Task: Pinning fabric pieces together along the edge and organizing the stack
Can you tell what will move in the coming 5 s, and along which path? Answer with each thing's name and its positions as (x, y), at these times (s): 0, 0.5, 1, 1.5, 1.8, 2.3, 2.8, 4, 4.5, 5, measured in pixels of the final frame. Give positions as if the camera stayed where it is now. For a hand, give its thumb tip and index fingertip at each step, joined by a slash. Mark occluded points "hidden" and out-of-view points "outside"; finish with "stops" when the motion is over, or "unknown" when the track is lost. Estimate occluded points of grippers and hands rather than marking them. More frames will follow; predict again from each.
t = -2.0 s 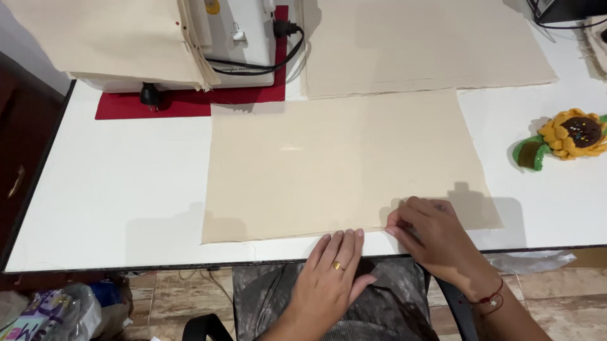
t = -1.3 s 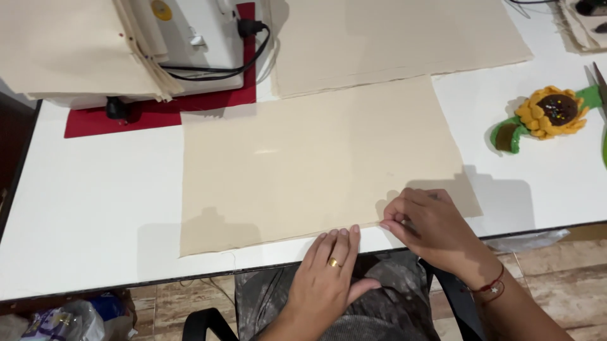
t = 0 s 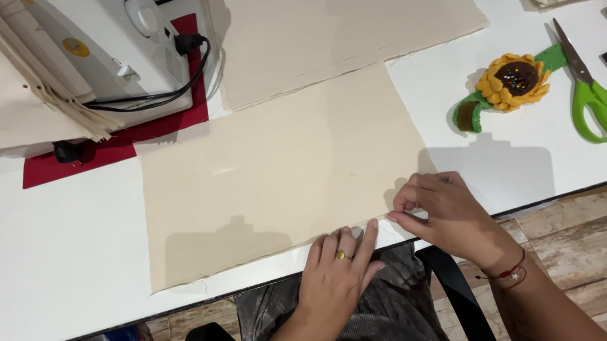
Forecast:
left hand: (384, 261)/(374, 222) (405, 262)/(392, 219) (426, 262)/(402, 210) (444, 262)/(416, 205) (450, 261)/(425, 201) (452, 258)/(430, 202) (455, 256)/(439, 198) (448, 250)/(437, 200) stops
right hand: (392, 217)/(401, 211) (408, 213)/(419, 208) (424, 206)/(433, 200) (436, 204)/(438, 203) (437, 205)/(446, 201) (441, 201)/(450, 199) (464, 213)/(447, 198) (522, 77)/(530, 68) (524, 78)/(534, 70) (522, 83)/(529, 73)

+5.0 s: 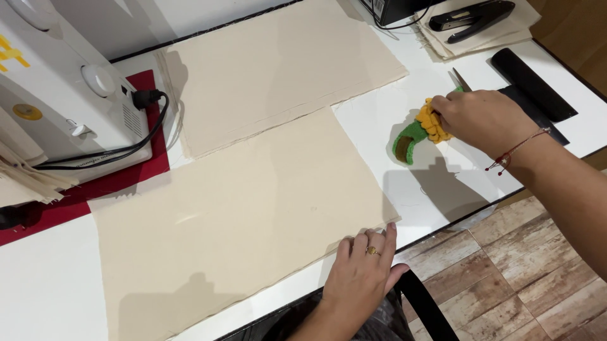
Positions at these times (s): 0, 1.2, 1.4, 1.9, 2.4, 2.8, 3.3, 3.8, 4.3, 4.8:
left hand: (408, 267)/(391, 224) (407, 265)/(392, 224) (407, 265)/(390, 224) (407, 270)/(388, 228) (323, 335)/(321, 317) outside outside outside outside outside
right hand: (442, 118)/(446, 110) (430, 121)/(428, 110) (433, 118)/(430, 115) (439, 97)/(439, 92) (361, 142)/(356, 135) (231, 222)/(237, 222) (203, 320)/(191, 325) outside outside/(175, 331) (173, 331)/(185, 328)

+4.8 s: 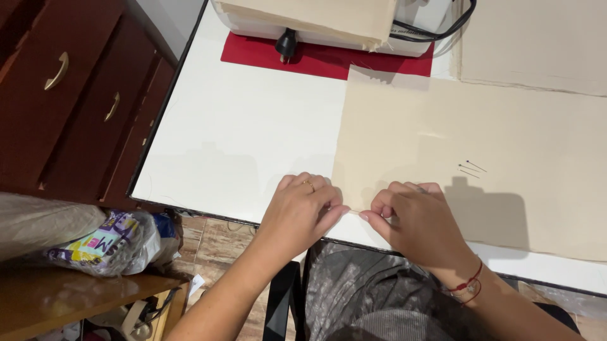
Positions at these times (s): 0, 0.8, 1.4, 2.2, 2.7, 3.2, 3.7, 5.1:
light-headed sewing pin: (469, 174) (469, 174) (469, 174) (469, 174) (469, 174) (436, 173) (400, 172) (382, 218)
left hand: (342, 207)/(333, 211) (339, 208)/(342, 203) (368, 249)/(348, 205) (373, 288)/(390, 213) (374, 289)/(397, 215) (372, 286)/(396, 213) (372, 283)/(398, 216) (364, 260)/(349, 209)
right hand: (370, 217)/(381, 221) (365, 213)/(382, 221) (382, 221)/(392, 221) (407, 223)/(422, 225) (433, 213)/(432, 214) (462, 171)/(461, 177) (404, 170)/(397, 170) (391, 220)/(389, 220)

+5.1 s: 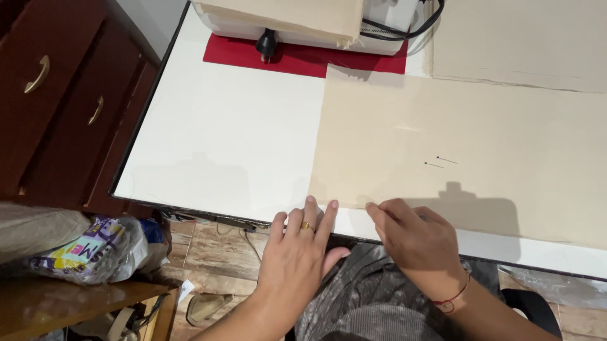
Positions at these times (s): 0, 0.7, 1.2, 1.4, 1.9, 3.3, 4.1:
light-headed sewing pin: (363, 207) (355, 207) (358, 204) (358, 205) (341, 208) stops
left hand: (348, 251)/(333, 201) (356, 250)/(337, 203) (369, 250)/(352, 210) (373, 250)/(359, 213) (338, 235)/(323, 206) (420, 266)/(400, 215) (437, 272)/(418, 218)
right hand: (373, 210)/(371, 210) (373, 209)/(364, 205) (365, 203)/(377, 217) (371, 205)/(364, 204) (370, 227)/(357, 211) (428, 223)/(432, 218) (437, 225)/(449, 226)

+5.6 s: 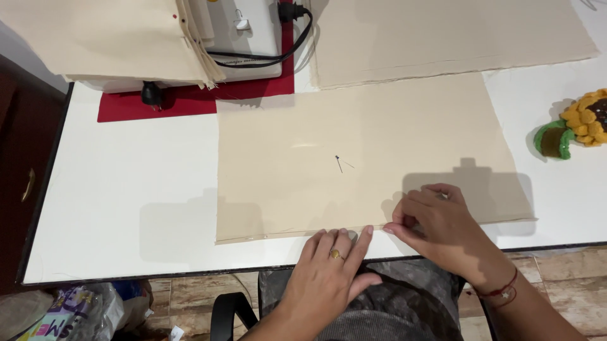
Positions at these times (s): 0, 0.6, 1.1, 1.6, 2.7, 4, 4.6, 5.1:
beige rectangular fabric piece: (362, 154) (362, 155) (360, 155) (361, 156) (345, 154) stops
dark-headed sewing pin: (340, 164) (340, 164) (340, 164) (340, 164) (370, 185) (382, 224) (375, 223) (373, 223)
left hand: (381, 279)/(368, 228) (394, 278)/(380, 227) (407, 281)/(386, 226) (419, 289)/(402, 224) (405, 274)/(386, 222) (383, 265)/(371, 229) (372, 260)/(357, 225) (374, 262)/(359, 227)
right hand: (389, 226)/(401, 229) (403, 223)/(418, 228) (418, 221)/(425, 226) (383, 173)/(382, 170) (377, 184)/(374, 185) (397, 222)/(394, 224) (396, 226)/(386, 223) (398, 225)/(383, 222)

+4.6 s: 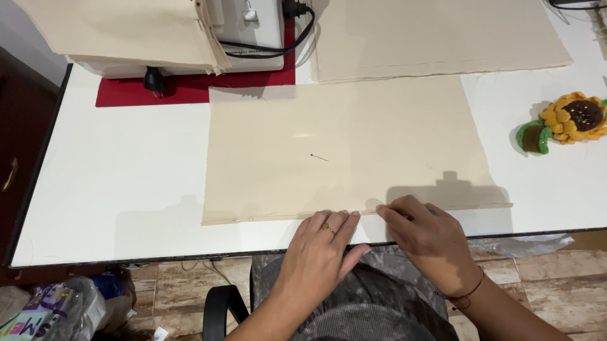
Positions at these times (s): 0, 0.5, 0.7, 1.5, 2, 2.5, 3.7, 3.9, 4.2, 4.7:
beige rectangular fabric piece: (345, 146) (345, 145) (346, 145) (347, 145) (351, 148) (345, 145) (308, 145) stops
left hand: (369, 247)/(355, 214) (370, 250)/(356, 216) (371, 250)/(358, 215) (369, 247)/(353, 210) (373, 249)/(363, 213) (360, 245)/(350, 222) (378, 259)/(352, 212) (382, 260)/(358, 211) (390, 266)/(369, 213) (400, 263)/(384, 212)
right hand: (392, 215)/(383, 212) (394, 215)/(380, 211) (386, 213)/(375, 209) (385, 207)/(375, 209) (383, 208)/(375, 209) (380, 228)/(373, 215) (368, 211)/(377, 210) (373, 217)/(384, 212) (393, 213)/(396, 214) (412, 212)/(412, 209)

